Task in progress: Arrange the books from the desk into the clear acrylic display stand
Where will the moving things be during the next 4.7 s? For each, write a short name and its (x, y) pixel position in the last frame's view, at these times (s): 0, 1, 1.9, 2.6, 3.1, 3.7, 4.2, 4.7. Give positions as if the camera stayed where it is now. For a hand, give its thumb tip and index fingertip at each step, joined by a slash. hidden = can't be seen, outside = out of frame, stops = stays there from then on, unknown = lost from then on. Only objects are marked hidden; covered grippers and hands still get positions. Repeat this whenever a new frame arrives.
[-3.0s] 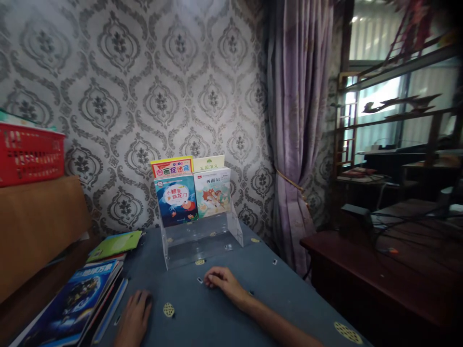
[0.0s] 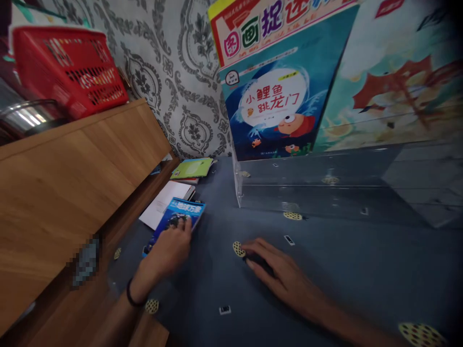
blue book with Earth cover: (174, 224) (221, 274) (224, 274) (220, 271) stops
white booklet: (165, 203) (165, 203) (165, 203) (164, 206) (168, 201) (156, 182) (153, 176) (165, 199)
left hand: (181, 239)/(190, 220) (204, 235)/(210, 225) (203, 237)/(209, 223) (176, 220)/(181, 212) (169, 215)/(169, 211) (145, 202)/(152, 196) (140, 193)/(149, 185) (173, 215)/(167, 212)
right hand: (247, 261)/(236, 251) (232, 268)/(225, 251) (221, 240)/(232, 222) (226, 240)/(231, 224) (228, 241)/(229, 226) stops

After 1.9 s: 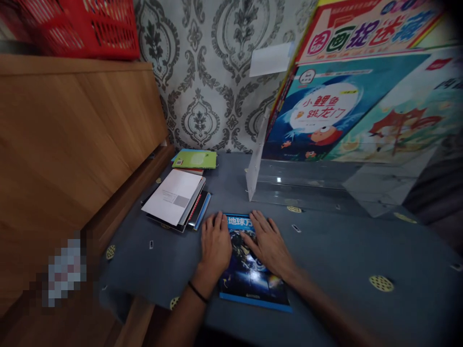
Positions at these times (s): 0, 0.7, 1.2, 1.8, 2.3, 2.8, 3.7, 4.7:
blue book with Earth cover: (250, 262) (257, 268) stops
white booklet: (174, 197) (173, 196) (171, 191) (163, 168) (158, 160) (171, 188) (171, 167) hidden
black book with colorful pictures: hidden hidden hidden (164, 186) (162, 182) (169, 180) (181, 178) (181, 209)
left hand: (224, 228)/(227, 215) (201, 212)/(203, 204) (184, 206)/(181, 202) (164, 190)/(167, 184) (158, 179)/(162, 171) (194, 207)/(183, 203) (174, 194)/(175, 193) unknown

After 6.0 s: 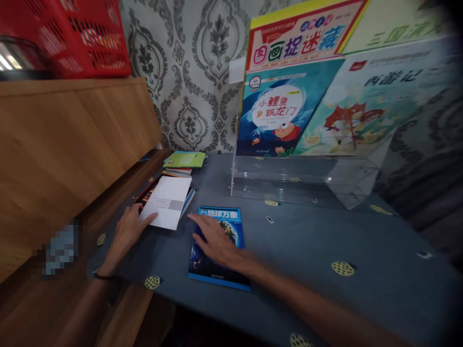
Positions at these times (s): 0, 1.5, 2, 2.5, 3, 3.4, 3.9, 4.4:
white booklet: (167, 201) (202, 224) (217, 240) stops
left hand: (153, 211)/(143, 206) (183, 234)/(185, 231) (200, 250)/(204, 237) (204, 216)/(206, 205) (202, 216)/(206, 209) stops
right hand: (196, 234)/(188, 216) (214, 242)/(205, 221) (238, 255)/(220, 242) (237, 256)/(220, 241) (238, 246)/(215, 237) (215, 224)/(213, 208) (229, 262)/(221, 237) (241, 284)/(227, 256)

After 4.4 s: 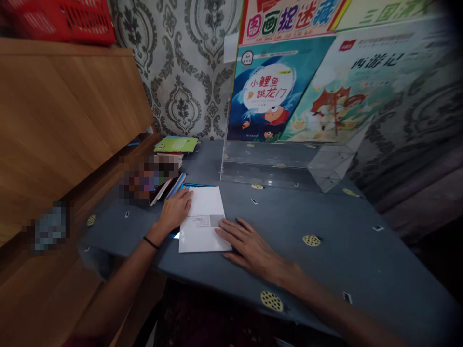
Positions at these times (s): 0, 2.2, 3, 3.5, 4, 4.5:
white booklet: (203, 220) (199, 193) (215, 221) (213, 221) (212, 222) (213, 225)
left hand: (189, 199)/(194, 193) (160, 184)/(164, 194) (204, 207)/(209, 199) (188, 202)/(196, 193) (189, 201)/(195, 194) (196, 225)/(197, 217)
right hand: (224, 254)/(213, 232) (229, 195)/(232, 202) (236, 203)/(245, 213) (219, 210)/(208, 201) (226, 213)/(223, 202) (237, 234)/(238, 221)

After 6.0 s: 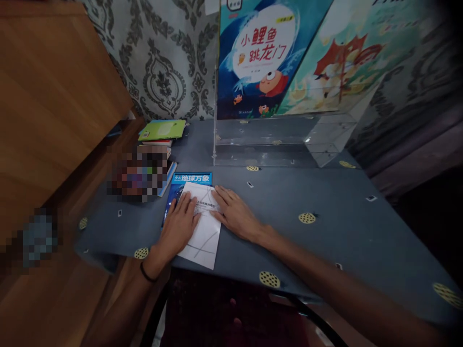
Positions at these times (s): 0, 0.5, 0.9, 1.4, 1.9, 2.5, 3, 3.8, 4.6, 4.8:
white booklet: (200, 225) (195, 208) (190, 208) (198, 208) (195, 209) (202, 211) (213, 187) (251, 137) outside (304, 30)
left hand: (198, 213)/(196, 199) (200, 197)/(215, 193) (200, 199)/(204, 185) (176, 198)/(190, 185) (176, 198)/(189, 187) (198, 200)/(195, 184) (189, 168)/(181, 175) (198, 152)/(198, 154) (225, 89)/(226, 93) (220, 99)/(222, 103)
right hand: (210, 211)/(209, 193) (225, 219)/(223, 210) (205, 199)/(205, 179) (176, 252)/(170, 223) (205, 229)/(196, 205) (217, 194)/(216, 179) (231, 179)/(230, 182) (242, 162)/(239, 169) (281, 95)/(279, 106) (270, 107)/(270, 114)

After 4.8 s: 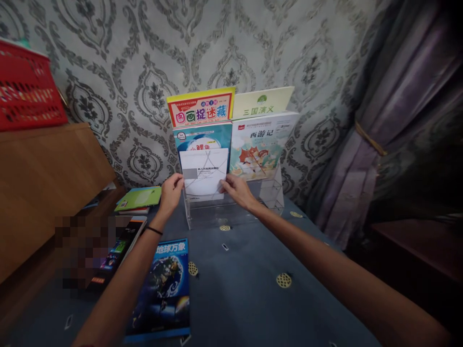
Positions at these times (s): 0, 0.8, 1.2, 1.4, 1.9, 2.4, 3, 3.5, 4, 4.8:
blue book with Earth cover: (163, 286) (163, 286) (163, 286) (163, 286) (163, 286) (159, 286) (159, 305) (169, 308) (171, 306) (168, 310)
white booklet: (205, 173) (203, 178) (204, 176) (202, 178) (204, 193) stops
left hand: (184, 180)/(186, 181) (182, 183)/(183, 184) (182, 183)/(182, 186) (182, 184)/(182, 186) (178, 208)/(181, 205) (159, 248)/(163, 241) (168, 256)/(176, 245) (174, 263)/(181, 253) (161, 270)/(167, 264) (160, 272)/(166, 265)
right hand: (221, 182)/(222, 187) (221, 183)/(221, 184) (221, 181)/(224, 183) (218, 181)/(220, 187) (213, 193)/(212, 192) (211, 202)/(210, 201) (173, 278)/(169, 267) (187, 291)/(184, 270) (167, 268)/(165, 251) (190, 294)/(195, 265)

